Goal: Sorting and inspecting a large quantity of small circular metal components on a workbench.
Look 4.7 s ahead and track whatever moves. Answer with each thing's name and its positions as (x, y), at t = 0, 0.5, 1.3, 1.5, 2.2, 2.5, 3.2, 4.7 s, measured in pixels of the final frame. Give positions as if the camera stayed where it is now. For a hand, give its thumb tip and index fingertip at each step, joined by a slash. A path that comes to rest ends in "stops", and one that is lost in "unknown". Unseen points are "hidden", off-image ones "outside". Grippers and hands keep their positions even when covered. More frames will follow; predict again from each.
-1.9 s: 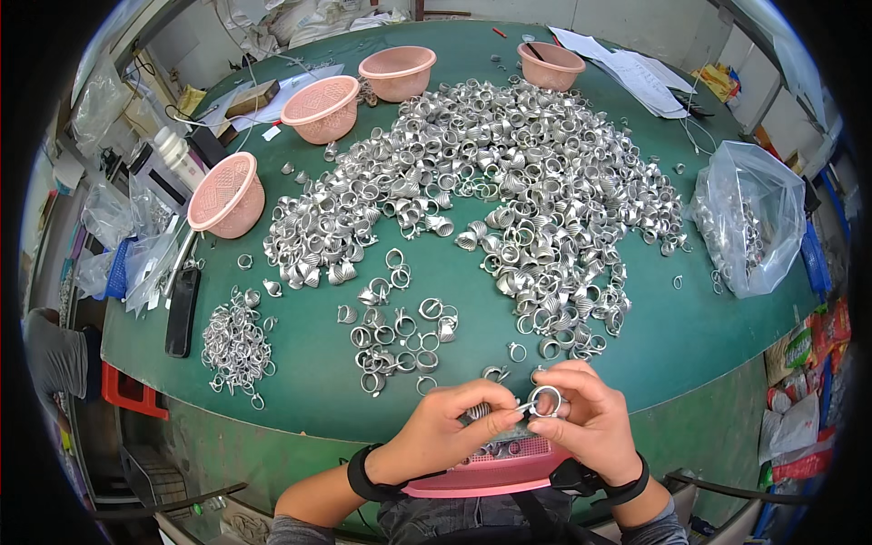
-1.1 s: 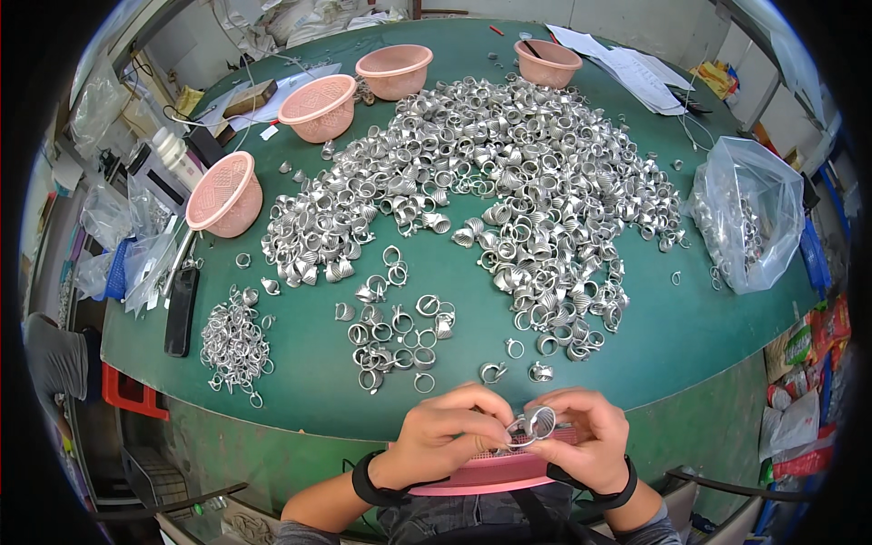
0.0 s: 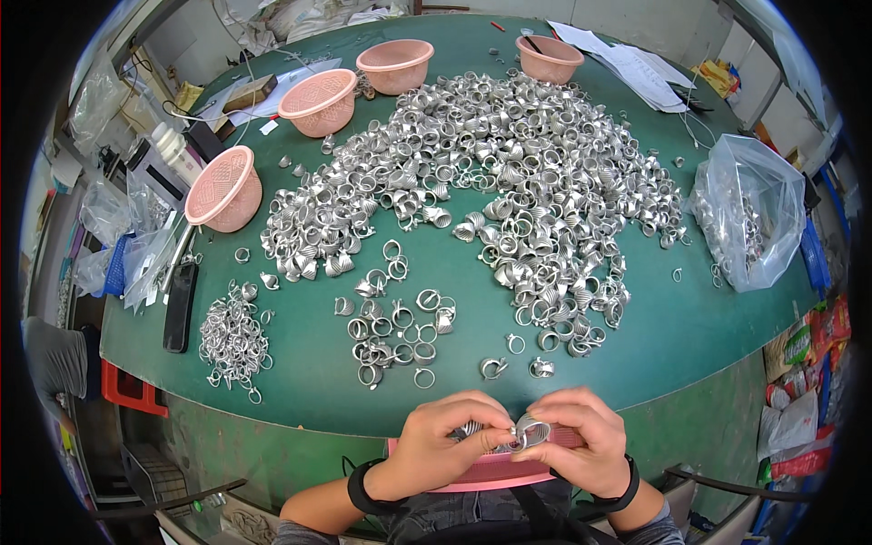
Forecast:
bunch of thin metal rings: (467, 429) (476, 434) (491, 441) (446, 450) (440, 412) (464, 418) (444, 433) (386, 429)
thin metal ring: (516, 343) (516, 343) (516, 343) (516, 343) (507, 372) (502, 385) hidden hidden
left hand: (509, 434)/(506, 424) (490, 473)/(499, 468) (507, 444)/(503, 430) (469, 445)/(467, 437) (451, 405)/(446, 426) (474, 421)/(479, 412) (450, 407)/(448, 428) (383, 403)/(392, 419)
right hand: (517, 455)/(536, 414) (525, 465)/(522, 437) (506, 420)/(473, 420) (494, 457)/(480, 463) (520, 339)/(514, 333) (505, 388)/(504, 368) (432, 326)/(435, 321) (456, 360)/(451, 352)

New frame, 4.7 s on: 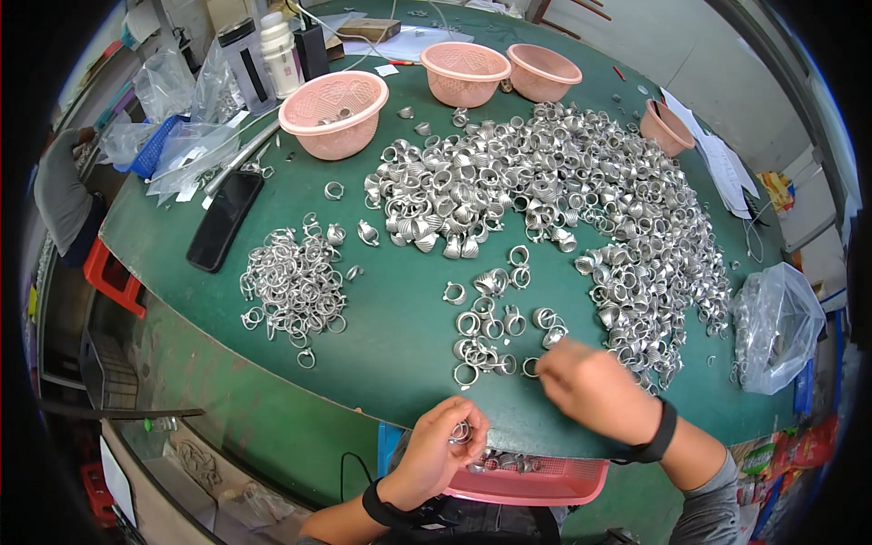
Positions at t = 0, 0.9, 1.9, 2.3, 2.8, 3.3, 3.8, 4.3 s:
bunch of thin metal rings: (461, 432) (494, 454) hidden hidden hidden (466, 425) (472, 423) (478, 420)
left hand: (465, 405)/(470, 423) (511, 427)/(505, 447) (492, 412)/(485, 448) (501, 411)/(501, 440) (496, 414)/(498, 438) (494, 409)/(498, 434) (492, 406)/(500, 420) (505, 411)/(504, 419)
right hand: (551, 380)/(550, 372) (557, 338)/(561, 320) (530, 375)/(530, 356) (523, 351)/(528, 343) (490, 356)/(499, 346) (536, 332)/(543, 329) (581, 319)/(589, 324) (587, 335)/(594, 337)

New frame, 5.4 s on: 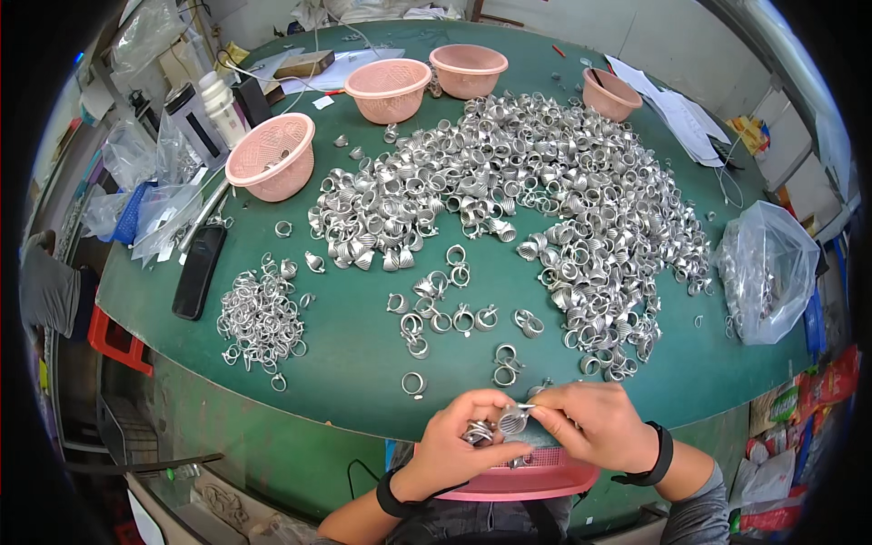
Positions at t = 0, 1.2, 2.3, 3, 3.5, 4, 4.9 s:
bunch of thin metal rings: (478, 432) hidden (470, 446) (473, 441) (252, 305) hidden hidden
ribbed silver ring with tab: (512, 420) (517, 431) (510, 433) (477, 386) stops
left hand: (519, 440)/(512, 401) (517, 445)/(515, 397) (515, 459)/(520, 406) (471, 395)/(496, 428) (260, 303)/(248, 287) (439, 396)/(433, 373) (459, 325)/(449, 311)
right hand: (538, 416)/(537, 408) (544, 433)/(548, 431) (539, 435)/(521, 446) (519, 449)/(504, 397) (561, 442)/(557, 430) (565, 413)/(569, 390) (587, 400)/(585, 369)

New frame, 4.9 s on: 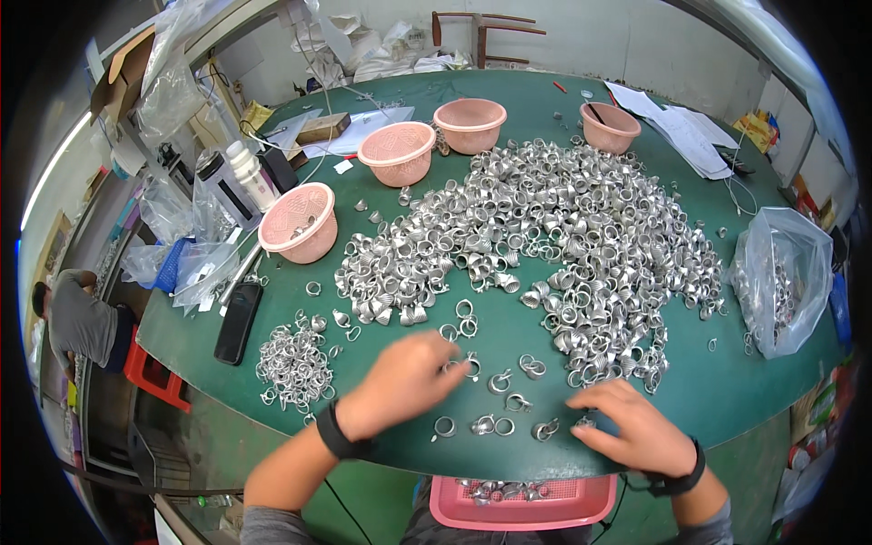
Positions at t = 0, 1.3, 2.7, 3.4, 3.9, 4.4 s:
ribbed silver ring: hidden hidden (578, 417) (564, 462) (569, 478) hidden
ribbed silver ring: hidden hidden (539, 400) (543, 462) (513, 480) hidden
left hand: (463, 371)/(454, 358) (515, 377)/(535, 327) (533, 410)/(530, 399) (535, 481)/(550, 443) (508, 498)/(521, 460) (497, 470)/(507, 452)
right hand: (581, 433)/(579, 405) (595, 446)/(598, 432) (579, 428)/(586, 411) (571, 458)/(560, 446) (571, 477)/(559, 465) (554, 458)/(553, 440)

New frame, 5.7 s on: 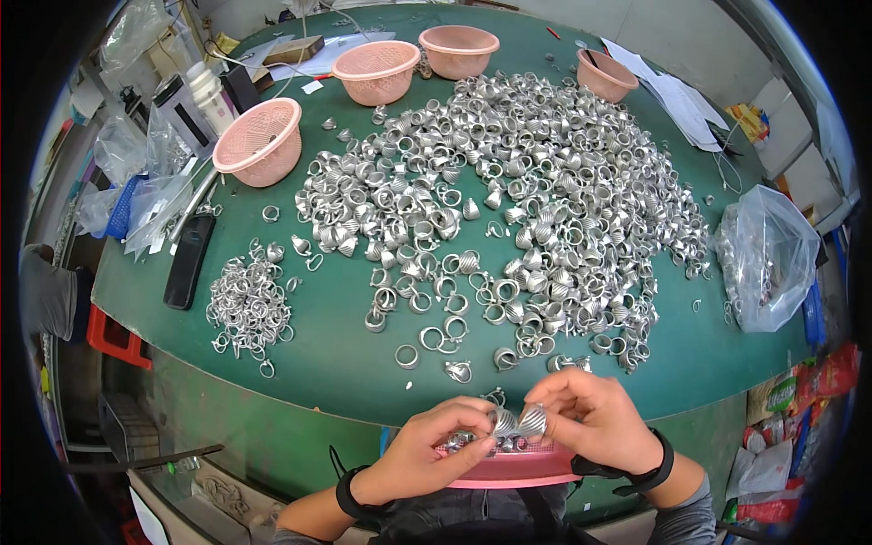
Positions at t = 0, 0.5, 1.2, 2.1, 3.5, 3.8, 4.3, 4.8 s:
ribbed silver ring: (533, 420) (546, 442) hidden hidden hidden hidden hidden hidden
ribbed silver ring: hidden hidden hidden (556, 411) (610, 392) (614, 393) (555, 412) (528, 460)
ribbed silver ring: hidden hidden hidden hidden hidden hidden (538, 406) (499, 470)
left hand: (488, 446)/(489, 428) (498, 452)/(500, 431) (499, 348)/(488, 338) (518, 433)/(519, 419) (434, 313)/(445, 285) (396, 264)/(401, 255) (524, 404)/(527, 411) (496, 472)/(488, 457)
right hand: (540, 416)/(531, 401) (548, 442)/(532, 437) (530, 319)/(544, 318) (560, 414)/(539, 418) (606, 414)/(613, 368) (613, 411)/(612, 378) (555, 429)/(560, 396) (551, 473)/(545, 450)

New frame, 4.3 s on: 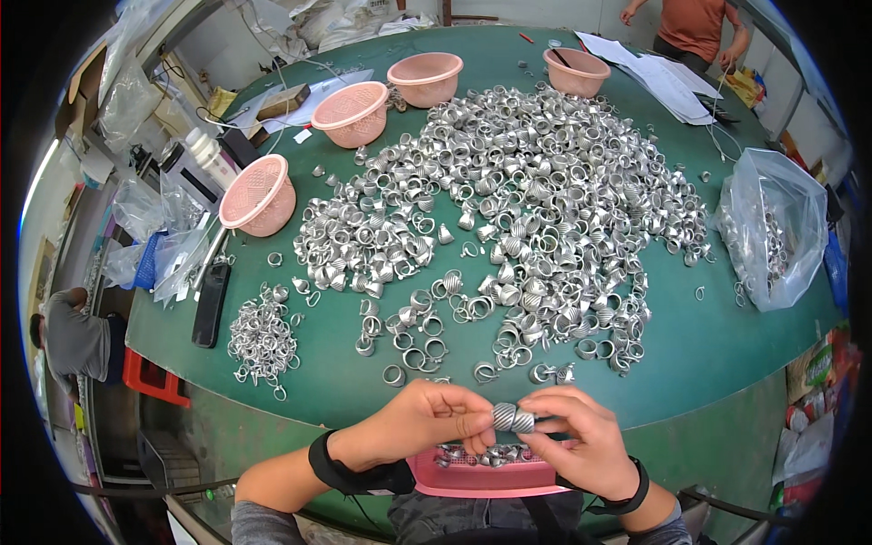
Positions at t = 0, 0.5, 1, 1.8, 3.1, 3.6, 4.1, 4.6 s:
ribbed silver ring: (523, 421) (510, 469) hidden hidden hidden hidden hidden hidden
ribbed silver ring: (503, 416) (480, 478) hidden hidden hidden hidden hidden hidden
ribbed silver ring: hidden hidden hidden hidden hidden hidden (547, 296) (557, 396)
left hand: (485, 414)/(494, 421) (475, 479)/(470, 466) (471, 359)/(477, 335) (489, 298)/(494, 294) (497, 450)/(516, 432) (479, 384)/(494, 354) (483, 289)/(472, 284) (514, 395)/(527, 386)
right hand: (526, 438)/(525, 405) (534, 482)/(527, 458) (532, 368)/(530, 338) (560, 317)/(551, 304) (562, 430)/(564, 437) (545, 347)/(551, 340) (555, 302)/(565, 301) (565, 395)/(557, 374)

